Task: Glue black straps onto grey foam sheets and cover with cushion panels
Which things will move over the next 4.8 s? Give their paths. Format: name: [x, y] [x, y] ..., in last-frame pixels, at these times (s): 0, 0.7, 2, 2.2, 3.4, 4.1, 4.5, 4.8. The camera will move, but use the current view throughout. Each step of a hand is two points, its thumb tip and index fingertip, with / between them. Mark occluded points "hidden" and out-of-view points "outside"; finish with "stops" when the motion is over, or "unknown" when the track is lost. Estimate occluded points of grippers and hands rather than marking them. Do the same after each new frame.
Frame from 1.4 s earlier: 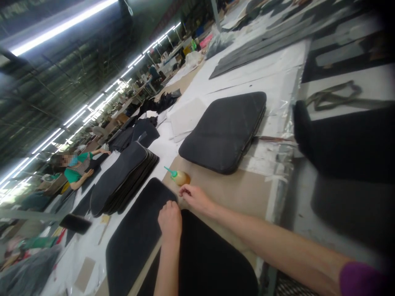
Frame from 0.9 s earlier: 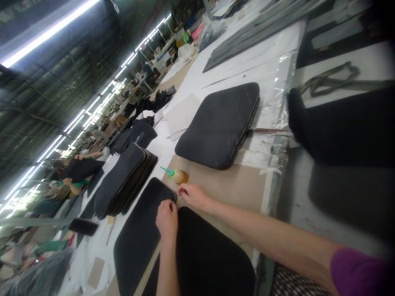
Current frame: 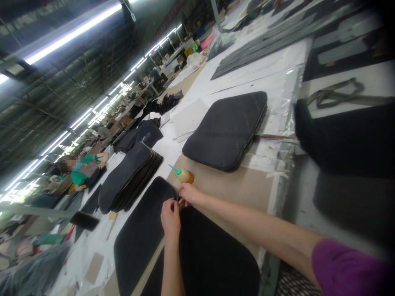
small black fabric panel: [141, 230] [141, 234] stops
left hand: [176, 203]/[179, 203] [177, 205]/[179, 202] [176, 209]/[178, 201] [174, 210]/[177, 202] [167, 216]/[166, 207] [169, 214]/[167, 206] stops
right hand: [181, 196]/[177, 193] [180, 197]/[179, 193] [182, 197]/[179, 201] [181, 194]/[178, 193] [177, 196]/[182, 193] stops

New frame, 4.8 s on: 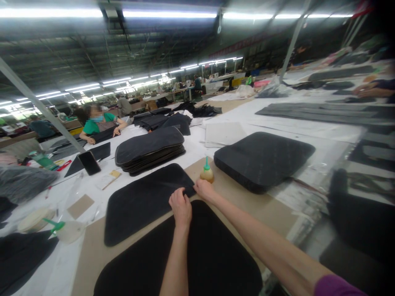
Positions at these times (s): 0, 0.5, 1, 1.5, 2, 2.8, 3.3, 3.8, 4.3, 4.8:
small black fabric panel: [146, 201] [151, 197] stops
left hand: [185, 197]/[186, 189] [184, 198]/[186, 191] [183, 196]/[185, 191] [177, 193]/[177, 186] [131, 218]/[135, 212] [119, 227]/[124, 222] [117, 218]/[123, 213] [143, 213]/[141, 198] [138, 213]/[132, 200] [133, 218]/[134, 205]
right hand: [193, 188]/[196, 185] [194, 187]/[197, 189] [194, 186]/[197, 189] [192, 187]/[194, 185] [191, 191]/[183, 189] [181, 201]/[176, 198] [183, 201]/[177, 198] [183, 199]/[177, 198] [185, 200]/[179, 198] [163, 206]/[159, 193]

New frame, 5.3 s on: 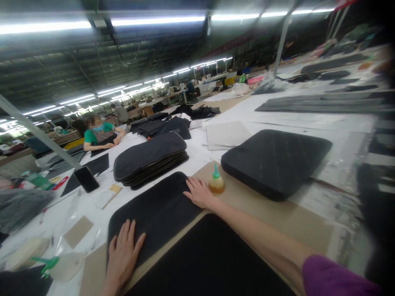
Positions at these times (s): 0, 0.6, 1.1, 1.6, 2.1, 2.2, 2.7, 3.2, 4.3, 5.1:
glue bottle with green nozzle: [217, 183] [217, 183] [217, 183] [218, 179] outside outside outside outside outside [253, 226]
left hand: [140, 239]/[135, 223] [141, 236]/[135, 221] [141, 246]/[133, 230] outside outside outside outside outside outside outside
right hand: [184, 192]/[185, 181] [175, 180]/[178, 171] [227, 194]/[229, 192] [214, 188]/[214, 175] outside outside unknown

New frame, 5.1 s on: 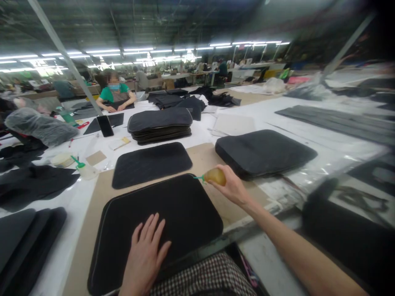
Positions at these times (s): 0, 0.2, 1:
glue bottle with green nozzle: [215, 177] [225, 183] [252, 242]
right hand: [211, 180]/[214, 169] [221, 187]/[223, 174] [254, 249]/[253, 229]

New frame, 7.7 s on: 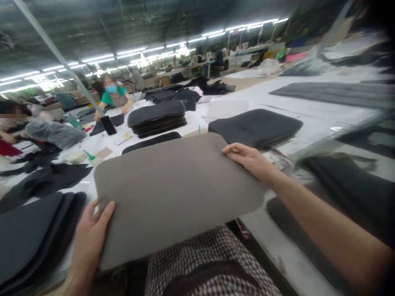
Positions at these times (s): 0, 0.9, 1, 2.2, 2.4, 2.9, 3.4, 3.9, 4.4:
grey foam sheet: [176, 196] [156, 184] [158, 187] [160, 191] [160, 191] [162, 193] [165, 188] stops
left hand: [113, 205]/[106, 199] [116, 203]/[110, 196] [118, 205]/[114, 200] [122, 211]/[118, 204] [122, 212]/[118, 205] [125, 213]/[122, 204] [120, 211]/[118, 203] [122, 214]/[121, 204] [120, 215]/[119, 203]
right hand: [228, 154]/[224, 150] [196, 166]/[192, 160] [195, 173]/[191, 163] [198, 178]/[194, 167] [198, 177]/[194, 167] [197, 180]/[193, 170] stops

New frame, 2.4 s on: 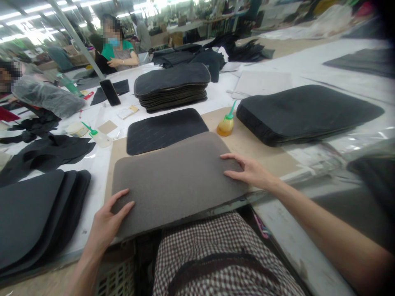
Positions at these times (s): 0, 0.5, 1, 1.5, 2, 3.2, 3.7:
grey foam sheet: [176, 183] [178, 185] [181, 179] [184, 180] [183, 181] [177, 180] [178, 180]
left hand: [132, 202]/[126, 191] [135, 202]/[131, 191] [129, 201]/[126, 190] [131, 204]/[130, 192] [130, 203]/[127, 190] [149, 192]/[152, 181] [157, 182]/[154, 169]
right hand: [227, 172]/[221, 157] [224, 174]/[218, 161] [221, 176]/[218, 162] [221, 175]/[218, 162] [224, 175]/[220, 161] [236, 157]/[231, 154] [229, 159]/[224, 153]

